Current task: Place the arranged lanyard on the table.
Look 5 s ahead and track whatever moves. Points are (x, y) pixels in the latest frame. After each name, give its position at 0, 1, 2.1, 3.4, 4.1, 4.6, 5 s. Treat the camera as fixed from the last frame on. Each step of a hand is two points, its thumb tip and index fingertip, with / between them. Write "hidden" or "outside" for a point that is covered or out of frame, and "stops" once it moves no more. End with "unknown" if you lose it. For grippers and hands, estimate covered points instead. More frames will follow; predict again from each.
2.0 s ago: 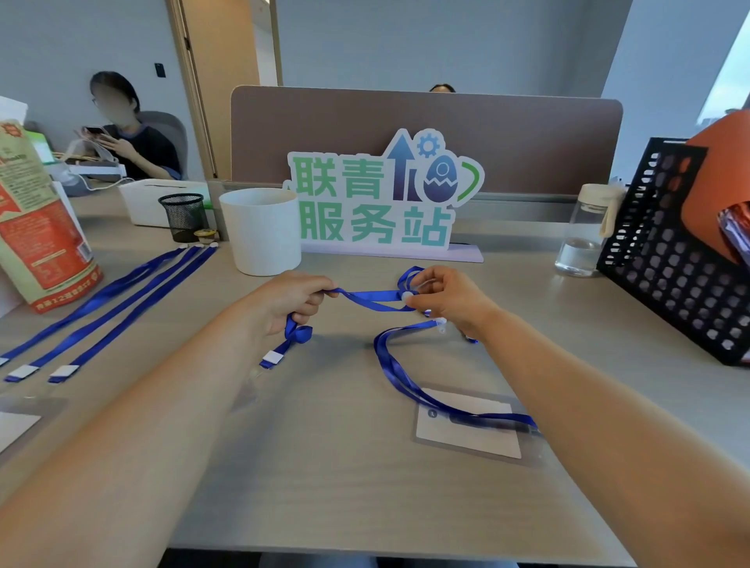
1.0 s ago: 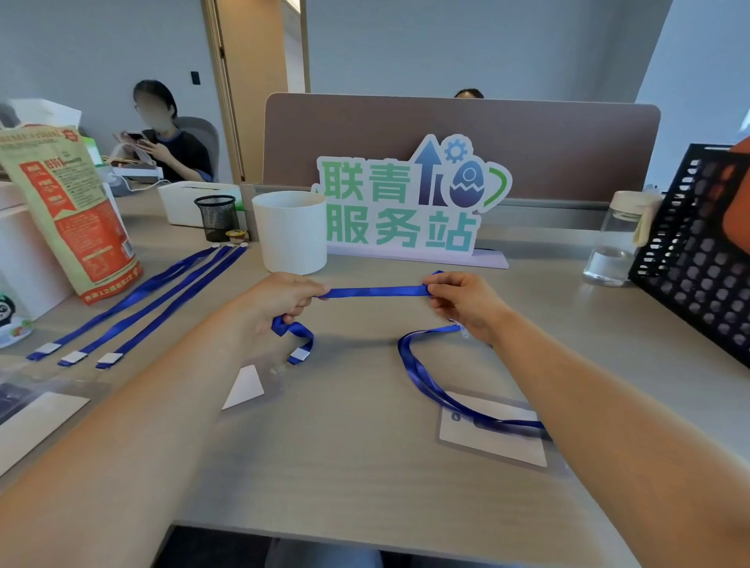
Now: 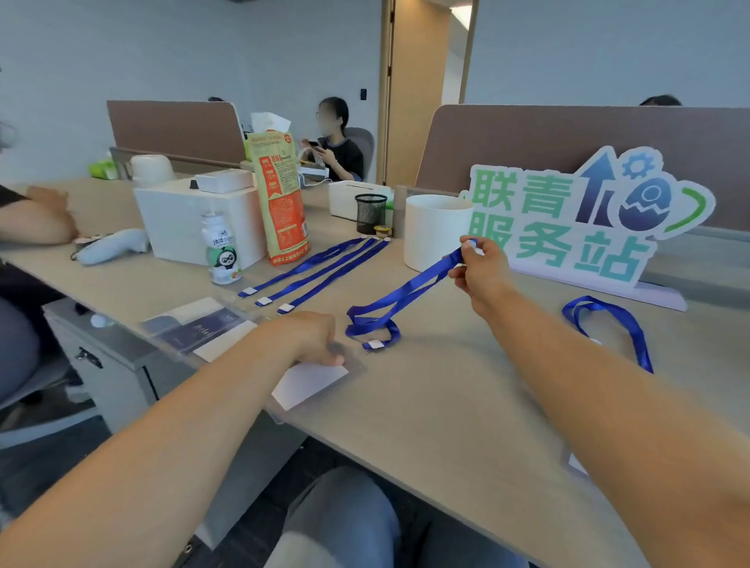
blue lanyard with white clasp: (396, 299) (342, 253) (355, 280) (350, 274) (338, 284) (327, 298) (329, 300)
clear card holder with blank white card: (307, 379) (276, 400) (276, 400) (276, 400) (276, 400) (286, 399) (286, 395)
left hand: (341, 358)/(330, 341) (342, 240)/(321, 221) (365, 186)/(365, 190) (359, 214)/(374, 227) (354, 250)/(360, 252) (348, 279)/(346, 269) (354, 275)/(354, 267)
right hand: (471, 243)/(460, 238) (399, 171)/(388, 182) (364, 238)/(368, 242) (388, 177)/(384, 179) (372, 207)/(369, 202) (379, 252)/(377, 247) (383, 250)/(376, 244)

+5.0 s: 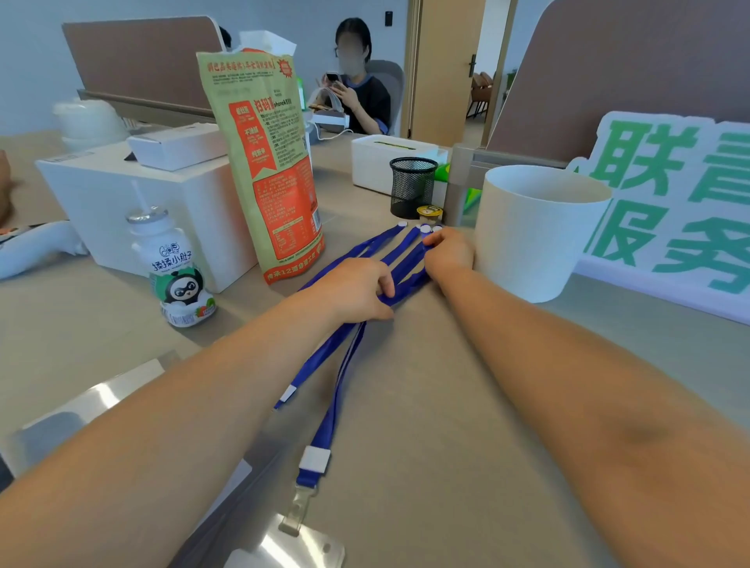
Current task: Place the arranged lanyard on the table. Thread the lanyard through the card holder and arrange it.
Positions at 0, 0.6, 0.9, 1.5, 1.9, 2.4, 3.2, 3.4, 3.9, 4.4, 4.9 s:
blue lanyard with white clasp: (355, 340) (366, 338) (370, 332) (385, 332) (401, 306) (390, 314) stops
clear card holder with blank white card: (285, 553) (284, 540) (270, 563) (272, 549) outside outside outside (213, 559) stops
left hand: (396, 311)/(397, 295) (396, 299)/(406, 289) (391, 319)/(390, 313) (349, 382)/(336, 373) (317, 529)/(248, 497) outside/(222, 543) (165, 511)/(140, 497) (165, 502)/(146, 463) (271, 443)/(271, 431) (656, 518)/(646, 508) outside
right hand: (436, 252)/(424, 241) (430, 244)/(429, 234) (397, 276)/(400, 270) (378, 304)/(381, 300) (330, 383)/(348, 368) (329, 392)/(344, 370) (309, 388)/(331, 364) (313, 383)/(336, 356) (408, 375)/(408, 370) outside outside

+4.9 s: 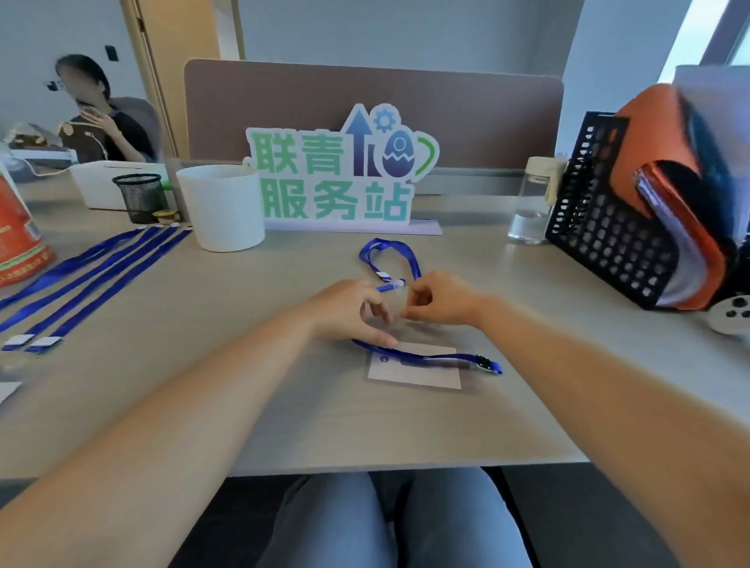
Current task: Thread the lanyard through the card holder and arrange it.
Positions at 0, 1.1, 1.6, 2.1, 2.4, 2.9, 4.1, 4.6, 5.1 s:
blue lanyard with metal clasp: (393, 353) (359, 313) (358, 296) (356, 309) (386, 334) (404, 356) (393, 353) stops
clear card holder with printed card: (415, 367) (363, 310) (348, 314) (368, 263) (356, 272) (339, 308) (324, 296) stops
left hand: (396, 343)/(389, 325) (375, 260)/(372, 272) (374, 267)/(365, 246) (369, 239)/(378, 227) (356, 234)/(368, 225) (361, 271)/(360, 271) (381, 286)/(373, 296) (373, 289)/(373, 297) (369, 288)/(373, 295)
right hand: (398, 313)/(410, 313) (406, 275)/(404, 264) (398, 270)/(397, 266) (392, 248)/(402, 242) (400, 253)/(390, 248) (386, 283)/(385, 287) (384, 286)/(378, 288) stops

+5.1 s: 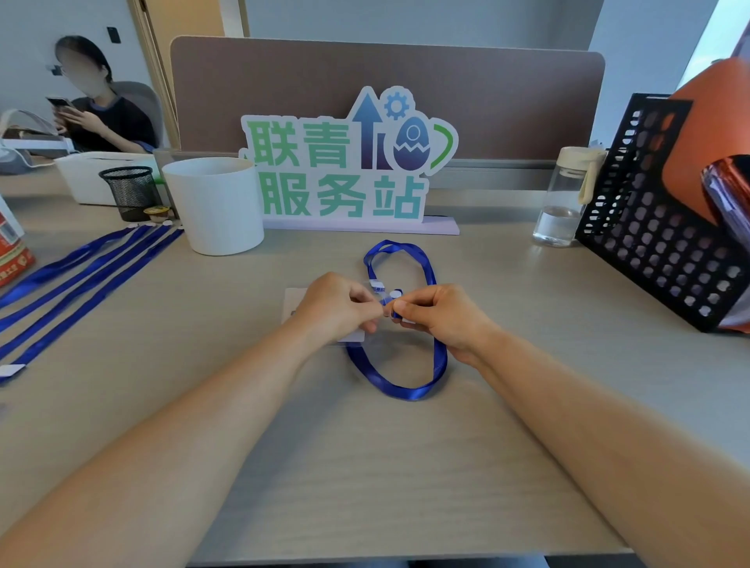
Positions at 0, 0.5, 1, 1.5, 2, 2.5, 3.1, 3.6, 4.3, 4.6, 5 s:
blue lanyard with metal clasp: (405, 394) (400, 388) (397, 388) (396, 389) (394, 387) (393, 387) (410, 378) (408, 335) (294, 340) (279, 315) (229, 207)
clear card holder with printed card: (326, 316) (343, 289) (350, 285) (370, 275) (373, 279) (363, 304) (301, 352) (300, 327) (232, 301) (203, 285) (177, 271)
left hand: (377, 307)/(382, 317) (383, 285)/(376, 299) (381, 284)/(378, 302) (388, 281)/(375, 296) (377, 274)/(375, 289) (365, 273)/(386, 265) (348, 321)/(385, 312) (349, 283)/(357, 285) (280, 230)/(278, 269) (215, 198)/(224, 240) (151, 205)/(150, 224)
right hand: (393, 305)/(382, 308) (394, 295)/(386, 297) (395, 292)/(384, 297) (398, 289)/(384, 294) (398, 287)/(387, 291) (397, 287)/(386, 294) (424, 262)/(412, 269) (406, 274)/(393, 253) (300, 310)/(299, 290) (281, 265)/(279, 272) (245, 151)/(216, 141)

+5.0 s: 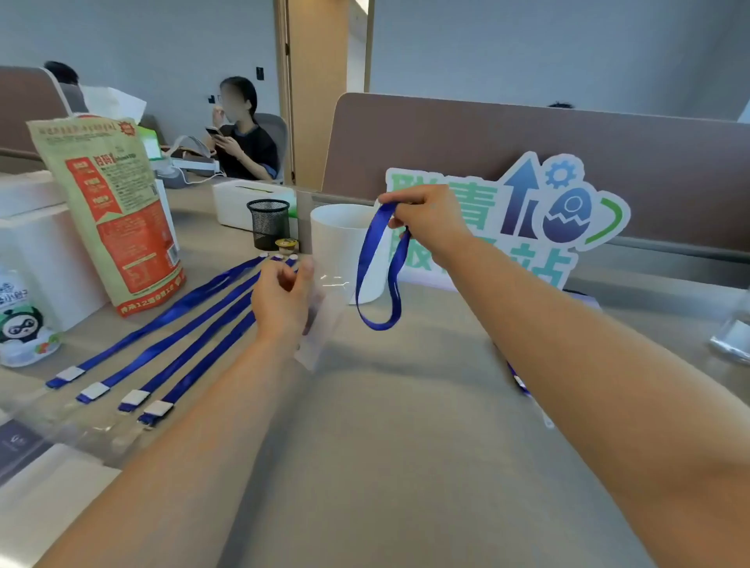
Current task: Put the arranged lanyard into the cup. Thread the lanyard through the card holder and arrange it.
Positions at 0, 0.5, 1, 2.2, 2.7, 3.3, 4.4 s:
blue lanyard with metal clasp: (377, 269) (330, 186) (331, 195) hidden hidden hidden hidden
clear card holder with printed card: (316, 328) (303, 292) (305, 294) (427, 363) (469, 411) (492, 424) (487, 428)
blue lanyard with metal clasp and round slider: (518, 381) (518, 381) (518, 381) (518, 381) (518, 381) (577, 371) (570, 396)
left hand: (307, 259)/(302, 277) (292, 284)/(285, 260) (298, 287)/(287, 263) (417, 318)/(428, 310) (481, 366)/(491, 344) (492, 371)/(516, 354) (546, 454)/(536, 379)
right hand: (408, 216)/(381, 203) (379, 120)/(358, 118) (354, 146)/(342, 156) (512, 310)/(494, 310) (551, 414)/(527, 406) (573, 401)/(552, 389) (549, 407)/(553, 405)

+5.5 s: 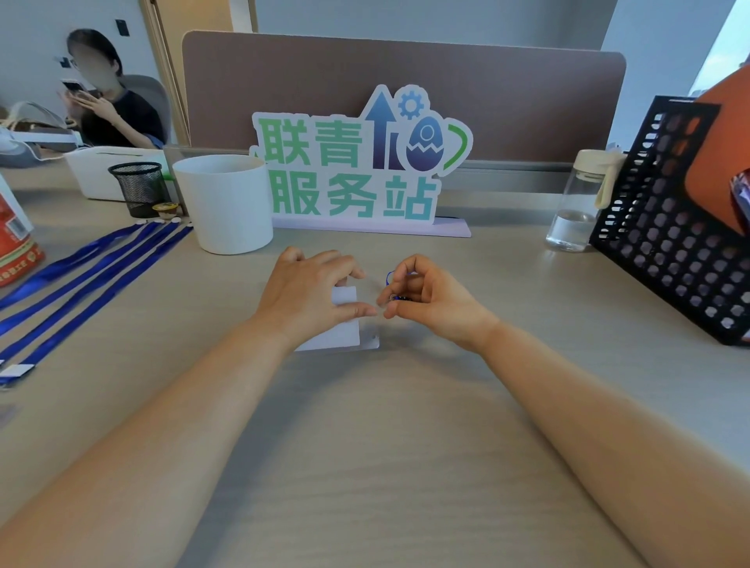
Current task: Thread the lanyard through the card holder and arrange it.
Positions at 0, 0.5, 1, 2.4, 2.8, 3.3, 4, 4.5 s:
clear card holder with printed card: (334, 321) (340, 301) (348, 300) (190, 388) (85, 458) outside outside outside
blue lanyard with metal clasp and round slider: (395, 279) (395, 278) (401, 280) (369, 308) (321, 315) (206, 319) (151, 298) (172, 277)
left hand: (381, 306)/(362, 275) (383, 313)/(346, 301) (376, 297)/(369, 300) (269, 349)/(264, 342) (165, 386)/(153, 380) (40, 410)/(23, 402) (113, 341)/(121, 332) (141, 287)/(149, 307)
right hand: (386, 310)/(397, 287) (379, 315)/(392, 288) (378, 308)/(392, 285) (347, 302)/(357, 322) (260, 316)/(285, 330) (122, 354)/(157, 346) (165, 310)/(151, 301) (202, 280)/(193, 265)

